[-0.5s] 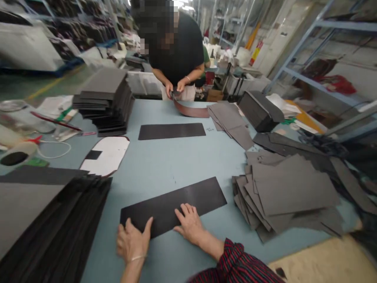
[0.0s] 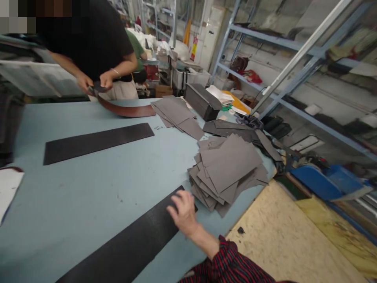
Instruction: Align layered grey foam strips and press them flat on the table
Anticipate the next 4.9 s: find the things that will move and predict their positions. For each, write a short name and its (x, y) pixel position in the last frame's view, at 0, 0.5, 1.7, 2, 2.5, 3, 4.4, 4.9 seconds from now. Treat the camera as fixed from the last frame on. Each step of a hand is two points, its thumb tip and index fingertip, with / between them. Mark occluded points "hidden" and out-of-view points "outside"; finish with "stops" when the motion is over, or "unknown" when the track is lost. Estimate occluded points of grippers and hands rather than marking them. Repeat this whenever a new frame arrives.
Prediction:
black strip: (134, 245) (162, 227) (130, 242) stops
grey foam strip: (231, 161) (231, 161) (231, 172) (240, 170) (245, 155) (241, 161) (116, 211) (68, 253)
grey foam strip: hidden hidden hidden (233, 174) (234, 158) (231, 163) (233, 160) (235, 161)
right hand: (171, 209)/(175, 199) (217, 186)/(218, 177) (261, 164)/(260, 164) (268, 159)/(275, 153) (266, 177)/(271, 156) (256, 174)/(259, 161) (257, 151)/(269, 142) (171, 216)/(168, 210)

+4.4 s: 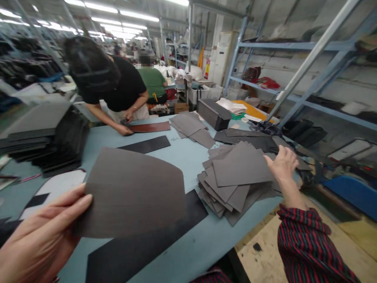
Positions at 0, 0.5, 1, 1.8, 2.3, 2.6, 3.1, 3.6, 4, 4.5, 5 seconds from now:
grey foam strip: (137, 195) (105, 222) outside (142, 245) (147, 247) (145, 242) (145, 241) (146, 240) (147, 239) (151, 236) (150, 238)
left hand: (93, 200)/(93, 182) (18, 256)/(27, 232) outside outside unknown
right hand: (261, 155)/(274, 146) (176, 208)/(175, 204) (161, 201)/(150, 215) (179, 212)/(180, 213) (188, 207)/(189, 198) (186, 206)/(185, 200) (186, 206)/(185, 201) stops

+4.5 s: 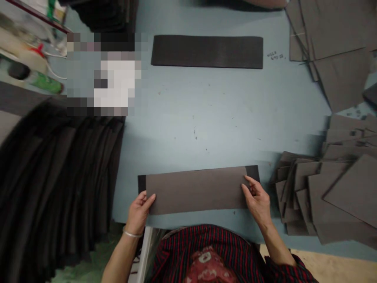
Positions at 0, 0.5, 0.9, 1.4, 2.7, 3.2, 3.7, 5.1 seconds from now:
grey foam strip: (197, 189) (196, 191) (196, 190) (200, 191) (200, 191) (200, 191) (187, 188) (190, 191)
left hand: (155, 196)/(154, 190) (153, 196)/(152, 190) (155, 195)/(154, 190) (154, 193)/(153, 189) (150, 191)/(149, 193) (153, 191)/(147, 194) (199, 187)/(199, 175) (230, 179)/(236, 168)
right hand: (244, 186)/(246, 177) (243, 185)/(246, 176) (243, 185)/(245, 176) (242, 186)/(246, 176) (241, 185)/(246, 175) (240, 184)/(246, 175) (234, 182)/(235, 173) (236, 182)/(237, 173)

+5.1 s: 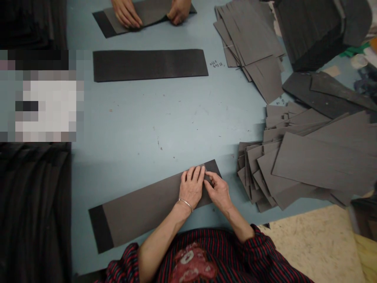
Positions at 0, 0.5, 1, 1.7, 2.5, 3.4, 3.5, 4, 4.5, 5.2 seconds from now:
black strip: (162, 204) (162, 204) (162, 204) (166, 213) (148, 190) (141, 196) (141, 197) (150, 193) (156, 207) (157, 205)
grey foam strip: (162, 204) (163, 208) (166, 212) (164, 212) (151, 186) (151, 189) (151, 190) (153, 192) (163, 201) (160, 204)
left hand: (201, 180)/(204, 167) (203, 186)/(207, 174) (210, 200)/(214, 188) (217, 207)/(213, 188) (189, 211)/(189, 212) (179, 224)/(180, 226) (179, 225)/(180, 227) (139, 204)/(141, 205) (149, 210)/(153, 215) (118, 202)/(118, 206)
right hand: (206, 180)/(205, 171) (221, 198)/(221, 188) (228, 198)/(225, 191) (228, 196)/(226, 189) (198, 172)/(197, 168) (194, 193)/(196, 187) (194, 192)/(195, 188) (154, 174)/(157, 166) (158, 175)/(165, 171) (134, 169)/(140, 165)

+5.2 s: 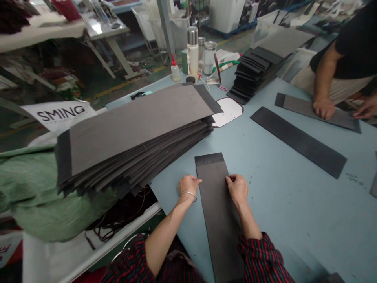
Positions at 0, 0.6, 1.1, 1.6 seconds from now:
black strip: (219, 214) (216, 208) (216, 203) (216, 198)
grey foam strip: (219, 215) (216, 210) (216, 204) (217, 201)
left hand: (201, 181)/(198, 183) (200, 172)/(197, 174) (203, 170)/(205, 164) (213, 179)/(218, 166)
right hand: (228, 177)/(230, 177) (226, 168)/(225, 167) (225, 167)/(223, 163) (218, 169)/(220, 159)

